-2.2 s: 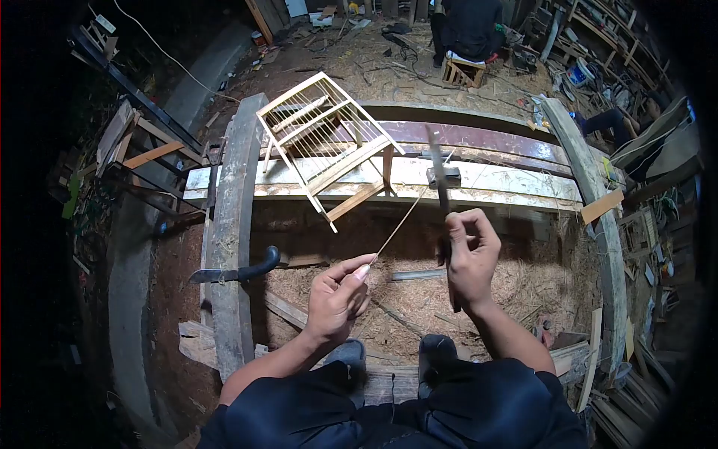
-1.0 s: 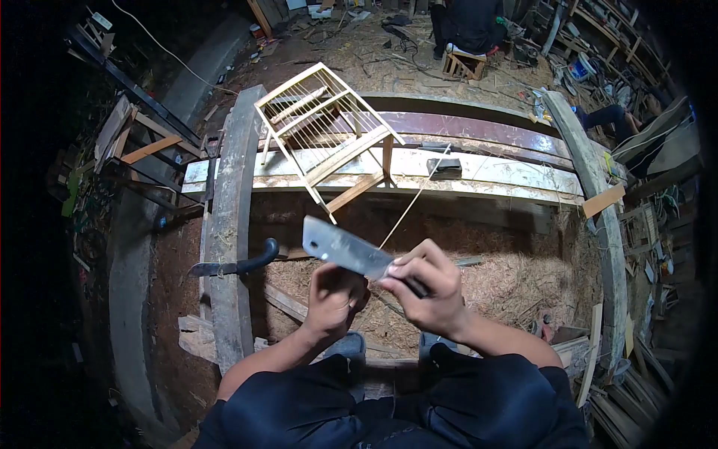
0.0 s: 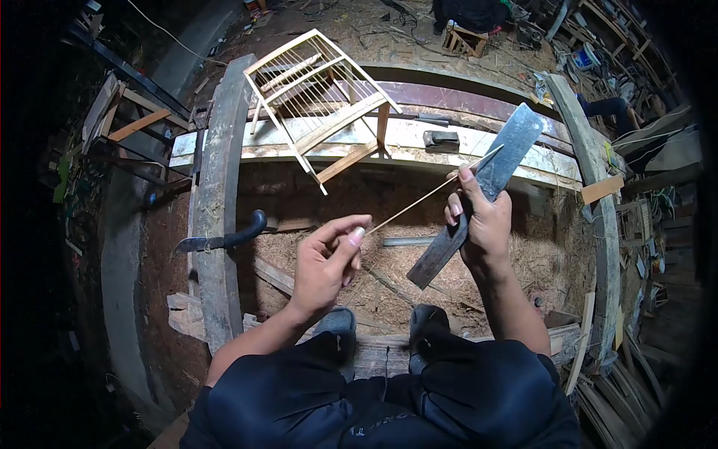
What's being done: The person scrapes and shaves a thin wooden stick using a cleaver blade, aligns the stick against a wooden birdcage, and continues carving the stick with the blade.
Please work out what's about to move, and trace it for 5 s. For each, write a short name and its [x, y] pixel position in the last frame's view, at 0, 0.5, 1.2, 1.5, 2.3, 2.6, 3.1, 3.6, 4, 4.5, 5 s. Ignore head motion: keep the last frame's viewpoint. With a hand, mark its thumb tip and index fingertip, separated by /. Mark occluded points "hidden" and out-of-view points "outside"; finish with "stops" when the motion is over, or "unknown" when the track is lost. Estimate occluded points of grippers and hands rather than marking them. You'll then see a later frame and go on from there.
steel cleaver: [480, 191] [482, 196] [497, 192] [494, 198] [496, 202] [496, 202] [479, 173] [374, 118] [309, 177] [308, 186] [318, 169]
thin wooden stick: [430, 193] [418, 195] [422, 196] [419, 197] [412, 196] [411, 196] [387, 183] [309, 177] [304, 188] [299, 199] [299, 185]
left hand: [363, 238]/[372, 224] [330, 219]/[342, 205] [342, 226]/[345, 213] [338, 223]/[340, 208] [321, 215]/[327, 203] [319, 217]/[324, 202] [310, 221]/[316, 205] [295, 226]/[308, 222] [297, 209]/[304, 204] [295, 202]/[299, 209] [299, 197]/[306, 200]
right hand: [465, 168]/[465, 176] [470, 173]/[469, 175] [491, 166]/[486, 169] [490, 168]/[487, 169] [492, 175]/[488, 168] [494, 176]/[491, 167] [462, 145]/[463, 145] [346, 102]/[347, 106] [316, 185]/[324, 176] [309, 194]/[319, 183] [319, 176]/[329, 169]

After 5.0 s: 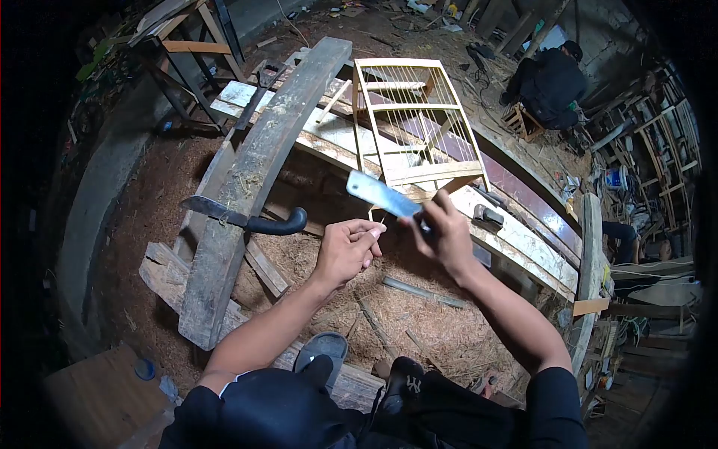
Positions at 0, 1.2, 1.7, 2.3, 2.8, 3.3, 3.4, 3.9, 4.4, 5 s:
steel cleaver: [413, 213] [413, 212] [408, 219] [406, 223] [411, 222] [419, 217] [413, 224] [414, 222] [420, 219] [485, 226]
thin wooden stick: [384, 218] [384, 219] [381, 227] [381, 231] [382, 231] [386, 227] [386, 233] [389, 234] [390, 233] [405, 241]
left hand: [380, 231]/[383, 235] [375, 243]/[381, 241] [379, 241]/[381, 239] [377, 244]/[382, 242] [374, 248]/[380, 247] [374, 253]/[381, 251] [377, 256]/[383, 255] [376, 262]/[380, 262] [374, 270]/[378, 269] [363, 298]/[369, 295]
right hand: [411, 220]/[424, 219] [408, 219]/[422, 213] [401, 229]/[417, 225] [404, 231]/[419, 226] [409, 229]/[428, 226] [410, 223]/[430, 221] [406, 232]/[426, 228] [408, 233]/[422, 224] [415, 228]/[427, 217] [473, 198]/[470, 206]

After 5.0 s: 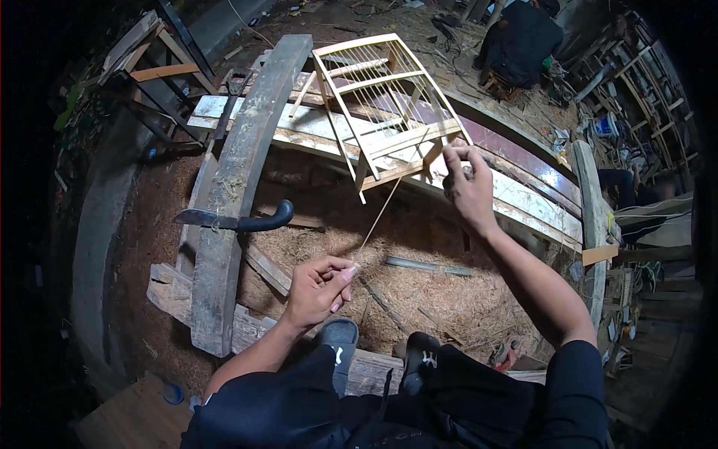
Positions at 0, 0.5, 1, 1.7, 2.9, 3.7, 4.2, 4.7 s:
steel cleaver: [463, 180] [489, 174] [506, 181] [432, 253] [412, 270] [421, 261] [420, 266] [415, 281]
thin wooden stick: [384, 208] [420, 220] [442, 224] [417, 220] [420, 222] [426, 219] [424, 222] [424, 234]
left hand: [351, 272]/[358, 268] [368, 281]/[377, 277] [384, 285]/[396, 282] [391, 274]/[403, 267] [384, 275]/[398, 268] [400, 274]/[406, 267] [395, 278]/[401, 273] [387, 282]/[396, 272]
right hand: [444, 153]/[445, 162] [471, 162]/[464, 175] [486, 170]/[479, 177] [434, 266]/[446, 252] [411, 289]/[427, 275] [418, 275]/[437, 266] [419, 284]/[438, 273] [417, 294]/[435, 283]

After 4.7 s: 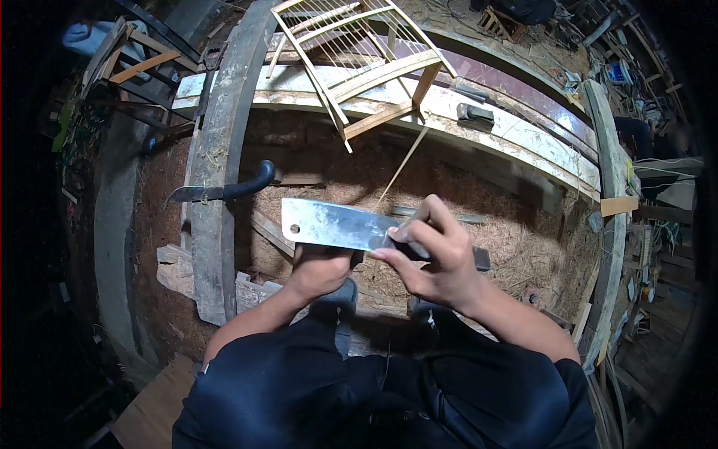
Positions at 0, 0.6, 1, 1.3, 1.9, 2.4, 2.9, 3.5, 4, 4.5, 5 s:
steel cleaver: [381, 233] [427, 184] [528, 180] [531, 180] [507, 196] [498, 201] [513, 197] [465, 210] [422, 210] [416, 217] [425, 211]
thin wooden stick: [395, 177] [405, 174] [425, 183] [436, 188] [385, 182] [381, 179] [402, 217] [403, 222] [399, 219] [389, 237] [373, 265]
left hand: [356, 236]/[365, 224] [362, 229]/[370, 224] [361, 222]/[365, 218] [347, 212]/[350, 209] [287, 178]/[298, 164] [293, 178]/[295, 167] [343, 230]/[353, 216] [406, 224]/[415, 213] [399, 219]/[405, 213] [391, 213]/[401, 216] [393, 219]/[403, 215]
right hand: [385, 249]/[406, 235] [427, 195]/[445, 193] [529, 142]/[509, 153] [517, 154]/[509, 155] [484, 182]/[479, 177] [477, 186]/[476, 177] [473, 187]/[480, 187] [471, 184]/[446, 193] [435, 236]/[435, 209] [420, 244]/[430, 217] [427, 237]/[441, 213]

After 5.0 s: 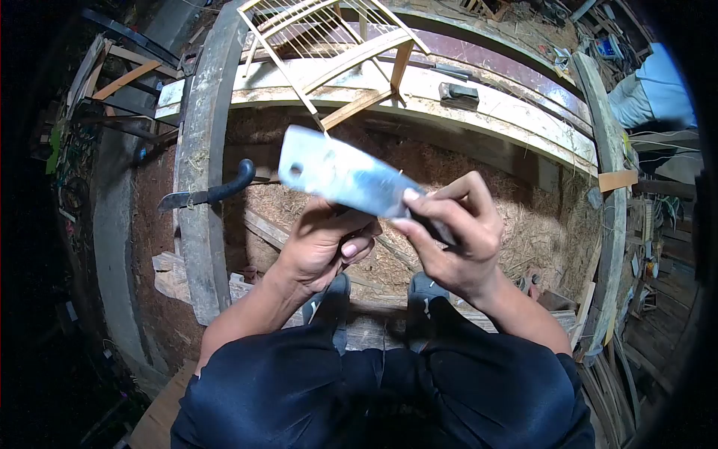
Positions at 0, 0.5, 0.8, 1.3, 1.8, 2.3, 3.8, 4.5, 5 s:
steel cleaver: [393, 196] [381, 210] [389, 199] [384, 209] [389, 200] [392, 198] [380, 217] [382, 215] [387, 204]
thin wooden stick: [346, 258] [360, 235] [362, 228] [359, 233] [363, 228] [362, 230] [360, 242] [359, 238] [363, 230]
left hand: [362, 208]/[374, 202] [367, 205]/[376, 199] [363, 204]/[372, 203] [359, 203]/[367, 196] [365, 210]/[368, 204] [368, 218]/[372, 206] [366, 221]/[378, 215] [355, 242]/[364, 229] [363, 243]/[365, 234]
right hand: [398, 225]/[410, 198] [391, 238]/[400, 212] [394, 227]/[406, 201] [391, 238]/[401, 210] [396, 232]/[406, 204] [403, 223]/[417, 198] [393, 244]/[403, 216] [392, 244]/[401, 217] [397, 232]/[408, 204]

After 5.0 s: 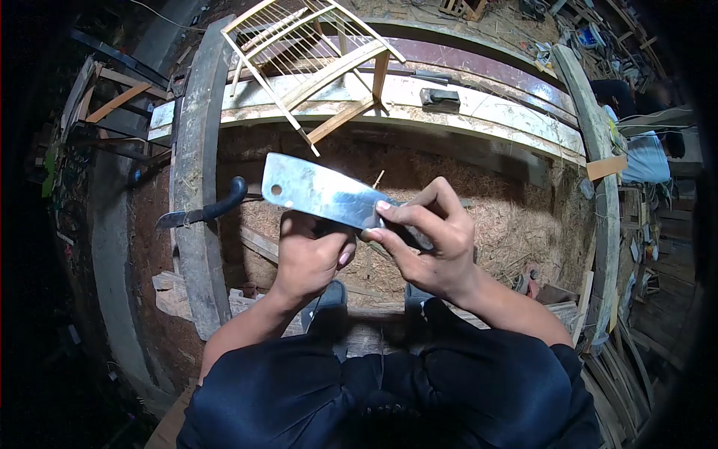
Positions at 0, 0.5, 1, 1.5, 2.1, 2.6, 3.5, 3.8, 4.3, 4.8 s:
steel cleaver: [368, 209] [369, 209] [378, 200] [364, 222] [427, 155] [476, 105] hidden hidden [604, 147] [517, 151]
thin wooden stick: [349, 236] [350, 236] [348, 244] [345, 245] [355, 225] [349, 149] outside outside [478, 153] [435, 216]
left hand: [350, 249]/[351, 240] [350, 250]/[355, 244] [352, 233]/[357, 232] [350, 229]/[360, 225] [358, 217]/[368, 201] [347, 161]/[355, 146] outside/[395, 13] unknown
right hand: [380, 235]/[387, 208] [376, 243]/[383, 216] [380, 233]/[392, 209] [373, 248]/[381, 223] [429, 173]/[441, 159] [430, 115]/[420, 128] unknown

